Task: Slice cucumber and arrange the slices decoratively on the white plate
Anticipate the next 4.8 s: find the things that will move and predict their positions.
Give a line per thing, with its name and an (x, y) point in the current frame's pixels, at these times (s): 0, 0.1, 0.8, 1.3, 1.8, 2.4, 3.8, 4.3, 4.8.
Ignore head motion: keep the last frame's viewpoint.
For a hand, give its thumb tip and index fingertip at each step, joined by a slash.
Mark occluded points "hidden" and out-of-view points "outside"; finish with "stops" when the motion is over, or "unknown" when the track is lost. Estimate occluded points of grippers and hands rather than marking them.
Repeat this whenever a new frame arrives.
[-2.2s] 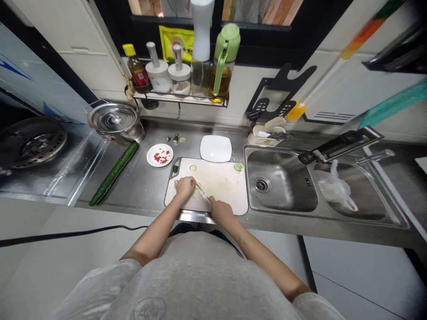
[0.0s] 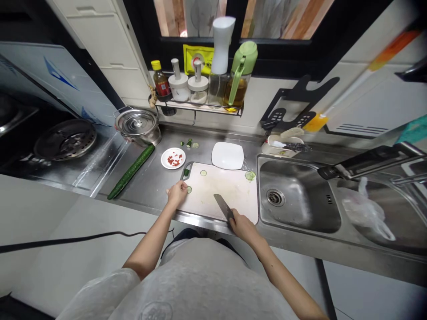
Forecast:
thin cucumber slice: (204, 172) (204, 172) (204, 172) (205, 173) (205, 175) (209, 191) (209, 191) (210, 192) (196, 191)
left hand: (186, 189)/(186, 188) (183, 189)/(184, 188) (195, 181)/(196, 178) (203, 172)/(204, 171) (202, 174)/(203, 174) (204, 190)/(207, 188) (206, 191)/(207, 188) (207, 192)/(209, 190) (195, 190)/(195, 189)
right hand: (232, 218)/(231, 214) (232, 218)/(231, 214) (232, 218)/(231, 214) (233, 219)/(231, 214) (233, 219)/(232, 214) (231, 216)/(229, 213) (230, 217)/(225, 211) (235, 227)/(233, 222) (235, 224)/(233, 221)

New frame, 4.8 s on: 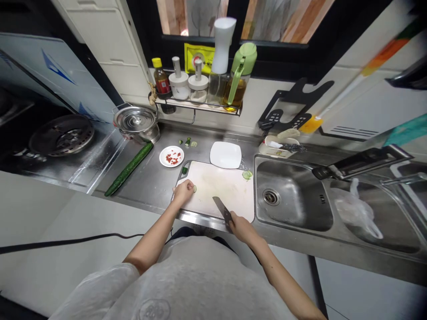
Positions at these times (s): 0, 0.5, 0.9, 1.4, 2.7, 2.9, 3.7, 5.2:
kitchen knife with black handle: (223, 210) (223, 210) (230, 203) (228, 200) (215, 199) (215, 197) (212, 194) (209, 189)
short dark green cucumber piece: (185, 170) (185, 170) (184, 169) (205, 189) stops
thin cucumber slice: (194, 188) (186, 186) stops
left hand: (193, 188)/(193, 187) (183, 184)/(182, 180) (189, 170)/(183, 166) (207, 191)/(206, 186) (205, 190)/(206, 191) (204, 190)/(206, 192) (203, 190)/(203, 194) (203, 189)/(205, 190)
right hand: (232, 221)/(229, 219) (232, 221)/(230, 218) (236, 213)/(235, 209) (233, 211)/(233, 208) (224, 209)/(220, 203) (224, 209)/(220, 202) (220, 205)/(217, 200) (218, 198)/(214, 196)

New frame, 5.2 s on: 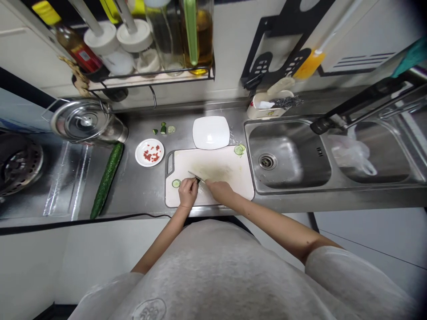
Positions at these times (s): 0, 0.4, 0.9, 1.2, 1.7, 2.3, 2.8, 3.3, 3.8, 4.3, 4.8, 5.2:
kitchen knife with black handle: (202, 180) (207, 177) (219, 181) (222, 180) (225, 180) (220, 176) (208, 185) (209, 187) (205, 185) (203, 184) (202, 182) (200, 181)
thin cucumber slice: hidden hidden (208, 177) (208, 175) (202, 167) stops
left hand: (195, 181)/(198, 181) (193, 180)/(195, 178) (205, 173)/(205, 172) (209, 176)/(207, 174) (198, 166)/(201, 165) (193, 178)/(194, 177) (196, 183)/(198, 180) stops
right hand: (213, 187)/(209, 185) (220, 186)/(216, 181) (230, 184)/(227, 182) (232, 183)/(230, 181) (237, 187)/(239, 187) (228, 188)/(229, 190) (222, 195)/(218, 192) (225, 196)/(218, 193) (220, 194)/(217, 194) (217, 192)/(215, 192) (216, 192)/(212, 192) (214, 191)/(212, 191)

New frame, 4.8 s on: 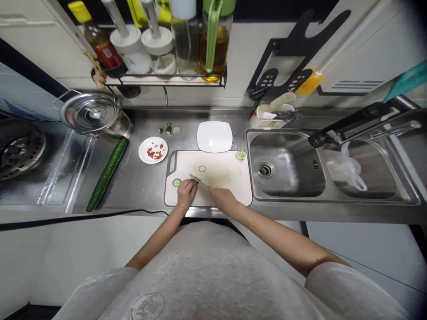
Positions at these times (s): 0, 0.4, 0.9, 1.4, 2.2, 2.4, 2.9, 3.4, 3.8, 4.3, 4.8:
kitchen knife with black handle: (203, 183) (201, 182) (201, 180) (207, 179) (215, 183) (215, 184) (219, 186) (226, 186) (217, 191) (212, 192) (212, 191)
short dark green cucumber piece: (195, 180) (196, 181) (197, 180) (196, 181) (170, 163) stops
thin cucumber slice: hidden hidden hidden hidden (208, 177) (208, 180) (207, 183) (199, 182) stops
left hand: (195, 183)/(197, 183) (195, 183)/(198, 183) (195, 183)/(198, 182) (198, 183)/(199, 180) (173, 164)/(171, 158) (192, 168)/(192, 163) (207, 182)/(207, 181) (195, 181)/(198, 179) stops
right hand: (215, 193)/(212, 193) (214, 192)/(211, 192) (212, 190)/(209, 189) (219, 190)/(215, 187) (229, 190)/(223, 185) (228, 191)/(222, 184) (227, 193)/(220, 187) (237, 195)/(234, 190) (227, 201)/(227, 201) (223, 200)/(222, 201) (223, 200)/(222, 200)

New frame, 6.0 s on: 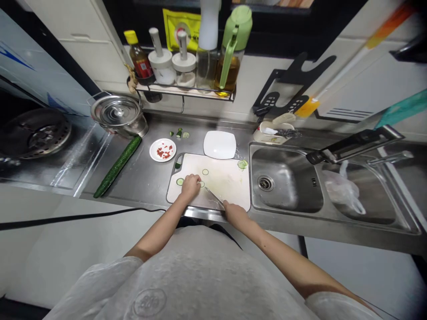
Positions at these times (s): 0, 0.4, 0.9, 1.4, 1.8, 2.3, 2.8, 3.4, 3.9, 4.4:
kitchen knife with black handle: (215, 197) (221, 197) (223, 195) (229, 194) (229, 194) (213, 194) (212, 194) (211, 194) (212, 196) (215, 198)
thin cucumber slice: (206, 172) (206, 172) (206, 172) (205, 172) (204, 177) (202, 185) stops
thin cucumber slice: (202, 184) (191, 182) (181, 181) stops
left hand: (198, 183)/(200, 182) (188, 182)/(190, 180) (178, 181)/(179, 180) (204, 172)/(206, 169) (203, 177)/(203, 175) (196, 184)/(199, 182) stops
right hand: (230, 211)/(225, 207) (230, 208)/(229, 206) (231, 206)/(231, 205) (235, 205)/(235, 200) (236, 205)/(235, 199) (223, 206)/(220, 200) (222, 205)/(219, 200) (223, 205)/(218, 201) (223, 206)/(218, 202) (226, 211)/(222, 207)

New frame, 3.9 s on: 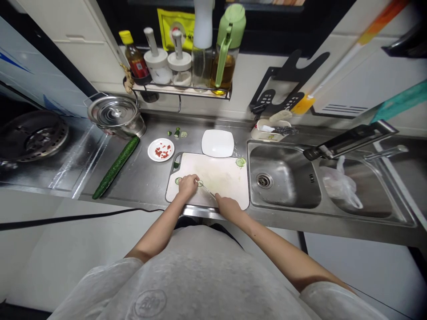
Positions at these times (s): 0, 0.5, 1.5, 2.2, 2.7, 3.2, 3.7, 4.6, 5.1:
kitchen knife with black handle: (210, 194) (213, 196) (233, 184) (235, 184) (240, 178) stops
square white plate: (218, 143) (218, 143) (218, 143) (218, 143) (221, 144) (222, 145) (221, 146) (211, 180) (209, 180)
thin cucumber slice: (200, 183) (201, 183) (181, 180) stops
left hand: (195, 183)/(198, 181) (198, 183)/(199, 181) (178, 181)/(179, 179) (184, 180)/(186, 179) (208, 150)/(205, 144) (211, 144)/(207, 140) (212, 144)/(206, 140) (199, 181)/(196, 175) (197, 182)/(195, 177)
right hand: (222, 204)/(217, 200) (225, 209)/(221, 204) (240, 186)/(240, 184) (244, 182)/(245, 180) (242, 153)/(242, 151) (239, 148)/(238, 147) (239, 149)/(237, 148) (229, 184)/(228, 180) (227, 183)/(227, 180)

